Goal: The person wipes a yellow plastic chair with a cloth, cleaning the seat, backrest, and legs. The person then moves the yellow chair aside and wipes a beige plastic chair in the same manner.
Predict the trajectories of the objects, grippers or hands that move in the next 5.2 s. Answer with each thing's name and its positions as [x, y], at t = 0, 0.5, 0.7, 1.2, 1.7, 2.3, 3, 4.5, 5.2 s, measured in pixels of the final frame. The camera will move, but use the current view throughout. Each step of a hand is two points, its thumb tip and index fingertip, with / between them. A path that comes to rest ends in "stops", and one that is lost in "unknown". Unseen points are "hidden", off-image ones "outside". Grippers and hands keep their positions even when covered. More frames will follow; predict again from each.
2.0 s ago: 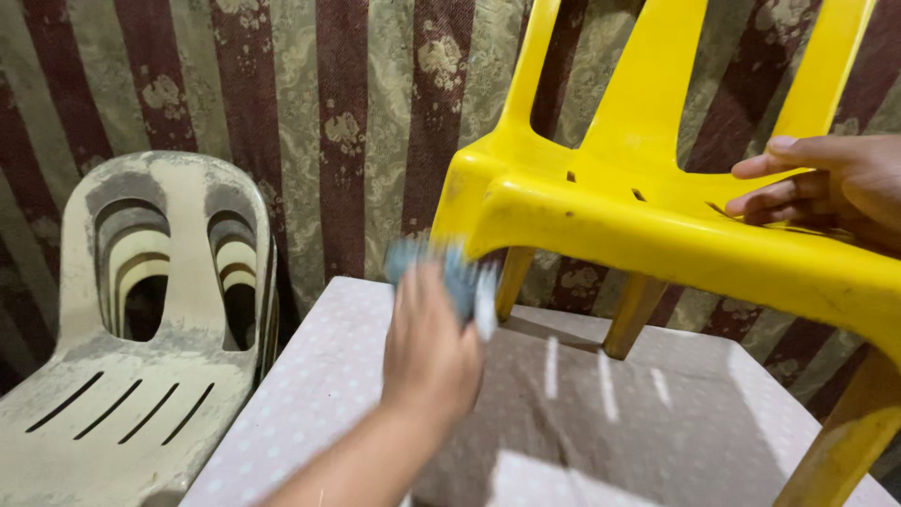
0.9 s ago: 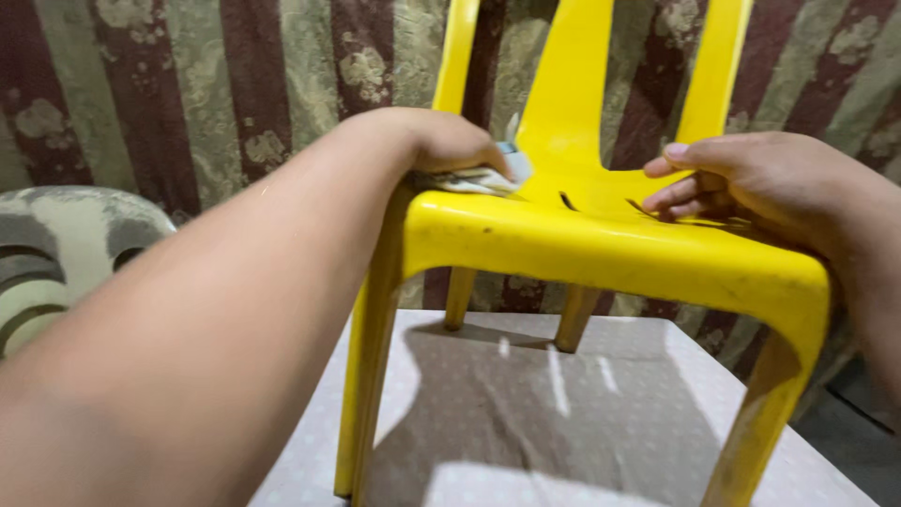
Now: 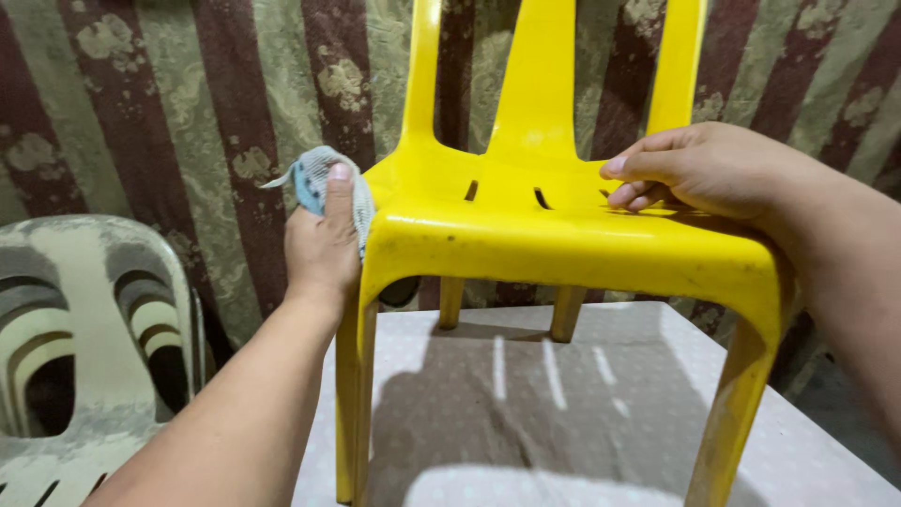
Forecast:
yellow plastic chair: [546, 206] [545, 205] [546, 205] [544, 202] [547, 202] [546, 196] [532, 212] [514, 199] [553, 191]
blue-grey cleaning cloth: [331, 190] [337, 349] [339, 223] [353, 443] [364, 267] [374, 277] [361, 438] [366, 445] [383, 402]
left hand: [345, 169]/[360, 201] [340, 319]/[350, 321] [342, 210]/[365, 240] [320, 382]/[359, 408] [382, 271]/[365, 241] [407, 320]/[322, 250] [383, 450]/[345, 396] [390, 455]/[347, 414] [445, 421]/[356, 363]
right hand: [617, 169]/[611, 185] [623, 166]/[610, 178] [629, 159]/[611, 172] [634, 150]/[617, 165] [629, 154]/[619, 163] [640, 163]/[634, 164] [616, 215]/[629, 192] [614, 193]/[618, 193] [893, 293]/[843, 316]

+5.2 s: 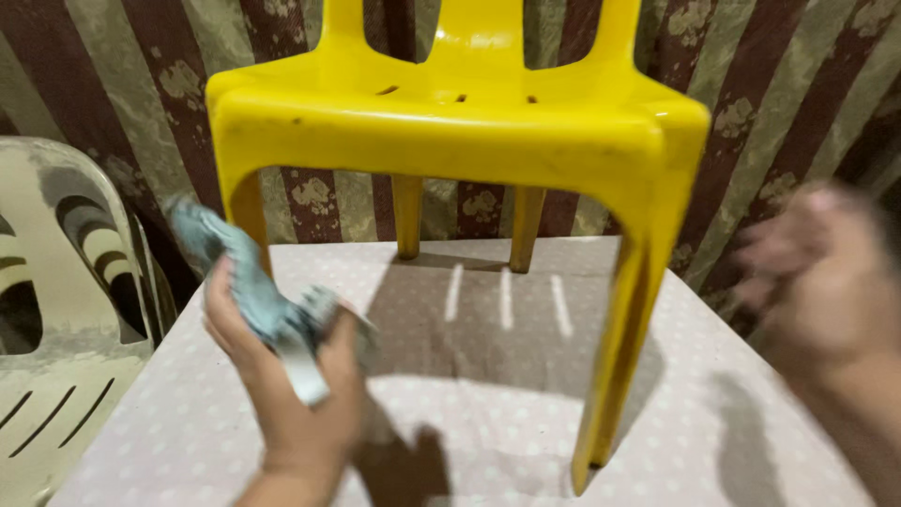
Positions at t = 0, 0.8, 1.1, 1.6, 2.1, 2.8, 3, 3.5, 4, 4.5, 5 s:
blue-grey cleaning cloth: [268, 303] [612, 370] [633, 208] [611, 359] [633, 293] [629, 305] [612, 361] [643, 255] [604, 413] [653, 248] [619, 383]
left hand: [341, 326]/[234, 262] [631, 375]/[614, 356] [660, 237]/[634, 215] [639, 357]/[611, 319] [656, 328]/[623, 298] [646, 338]/[600, 315] [624, 391]/[588, 363] [646, 287]/[605, 277] [622, 429]/[597, 405] [664, 265]/[615, 259] [623, 402]/[592, 382]
right hand: [816, 196]/[767, 225] [628, 375]/[597, 372] [688, 273]/[654, 239] [636, 351]/[597, 316] [695, 218]/[665, 235] [623, 317]/[611, 313] [607, 366]/[589, 353] [639, 249]/[620, 248] [595, 406]/[585, 400] [651, 236]/[626, 235] [611, 377]/[593, 373]

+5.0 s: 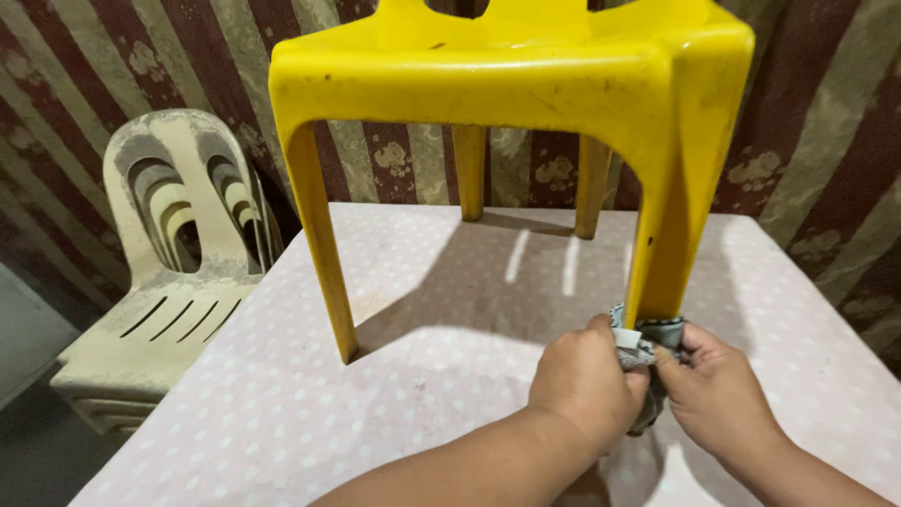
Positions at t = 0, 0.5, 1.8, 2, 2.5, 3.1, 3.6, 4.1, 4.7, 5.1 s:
blue-grey cleaning cloth: [648, 352] [661, 207] [658, 282] [643, 354] [663, 221] [638, 382] [674, 194] [646, 348] [681, 185] [679, 254]
left hand: [636, 365]/[611, 345] [670, 199]/[621, 195] [653, 294]/[623, 279] [637, 376]/[609, 353] [686, 232]/[645, 230] [642, 386]/[616, 372] [697, 170]/[641, 175] [648, 361]/[615, 347] [701, 150]/[644, 165] [677, 262]/[648, 275]
right hand: [648, 349]/[631, 343] [663, 157]/[645, 178] [665, 276]/[652, 286] [642, 348]/[628, 345] [694, 209]/[682, 224] [637, 363]/[624, 355] [678, 118]/[657, 136] [646, 347]/[629, 347] [693, 119]/[666, 136] [694, 234]/[673, 268]

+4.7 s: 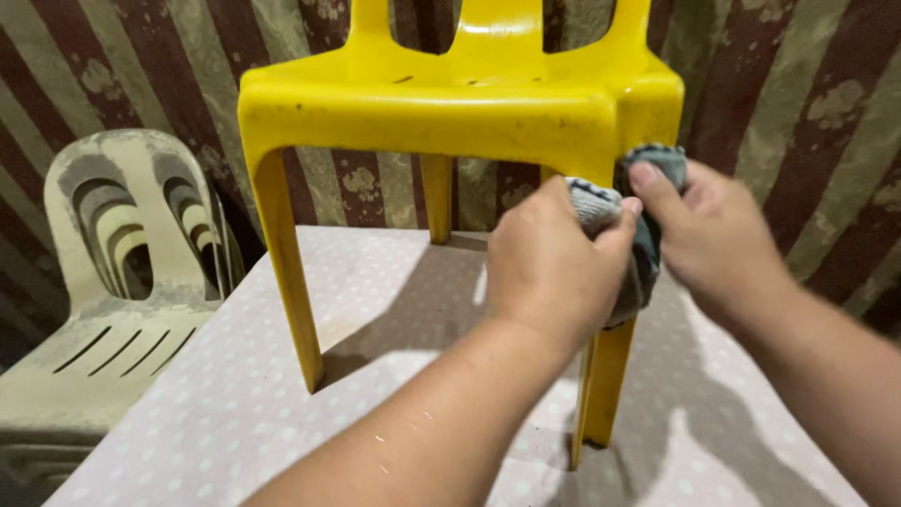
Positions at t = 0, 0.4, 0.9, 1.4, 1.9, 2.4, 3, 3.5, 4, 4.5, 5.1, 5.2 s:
yellow plastic chair: [470, 89] [470, 89] [470, 89] [470, 89] [470, 89] [470, 89] [470, 89] [470, 89] [470, 89] [470, 89] [521, 100] [518, 99]
blue-grey cleaning cloth: [631, 225] [631, 287] [619, 226] [599, 419] [534, 195] [515, 65] [364, 151] [474, 155] [435, 124] [412, 135] [722, 58] [723, 67]
left hand: [646, 196]/[596, 207] [629, 297]/[604, 308] [633, 227]/[583, 244] [588, 427]/[578, 412] [446, 77]/[479, 154] outside [324, 75]/[340, 83] [428, 98]/[433, 105] [389, 103]/[388, 92] [315, 58]/[280, 14] [352, 79]/[359, 111] [349, 68]/[381, 108]
right hand: [640, 164]/[617, 178] [645, 267]/[627, 298] [651, 192]/[635, 233] [606, 394]/[601, 381] [561, 204]/[543, 137] [528, 23]/outside [356, 82]/[417, 120] [462, 101]/[514, 111] [431, 132]/[459, 71] [430, 119]/[432, 85] [737, 67]/[731, 85] [734, 72]/[721, 103]

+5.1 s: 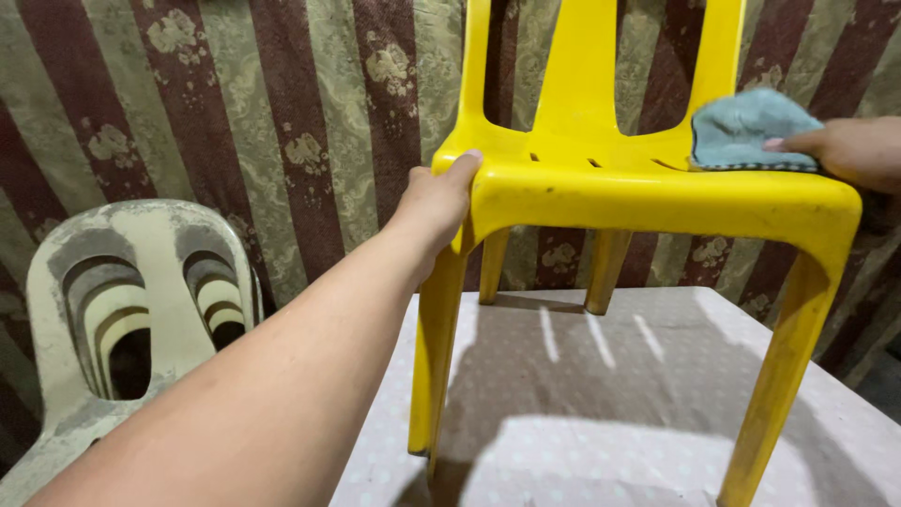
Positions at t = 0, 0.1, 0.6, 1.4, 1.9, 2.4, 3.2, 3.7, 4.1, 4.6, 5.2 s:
yellow plastic chair: [598, 170] [593, 169] [544, 137] hidden outside outside outside outside stops
blue-grey cleaning cloth: [753, 135] [752, 142] [720, 104] [141, 250] outside [141, 496] [159, 284] [284, 344] [385, 374] [402, 384] [458, 303]
worn beige plastic chair: [141, 394] [141, 394] [141, 394] [141, 394] [141, 394] [141, 394] [141, 394] [141, 394] [141, 394] [118, 383] [78, 323]
left hand: [472, 156]/[454, 182] [474, 147]/[485, 181] [365, 98]/[396, 124] unknown
right hand: [771, 144]/[759, 157] [765, 147]/[750, 171] [740, 106]/[708, 122] [152, 239]/[152, 255] outside outside [169, 305]/[174, 289] [285, 320]/[270, 316] [376, 393]/[387, 398] [395, 366]/[382, 377] [445, 279]/[435, 294]

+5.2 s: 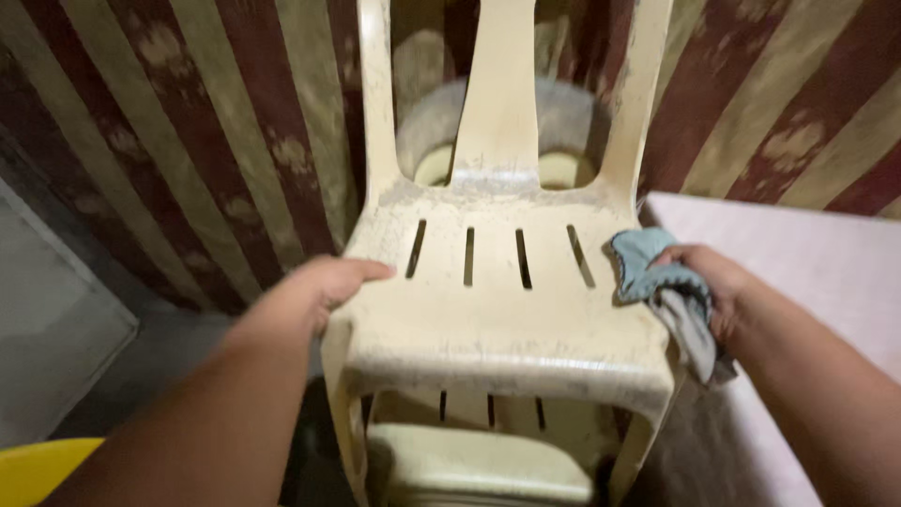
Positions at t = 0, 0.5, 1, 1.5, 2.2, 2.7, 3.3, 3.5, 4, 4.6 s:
blue-grey cleaning cloth: [666, 289] [784, 232] outside outside outside outside outside outside outside [839, 167]
worn beige plastic chair: [496, 242] [563, 153] [677, 17] outside outside outside outside outside outside outside
left hand: [392, 272]/[379, 285] [396, 71]/[405, 85] [520, 11]/[527, 37] [718, 36]/[711, 60] [742, 60]/[738, 79] [729, 92]/[720, 114] [721, 111]/[718, 134] [727, 113]/[722, 132] [721, 112]/[713, 133] [707, 108]/[700, 125]
right hand: [655, 264]/[641, 277] [775, 184]/[751, 189] outside outside outside outside outside outside outside [876, 159]/[870, 134]

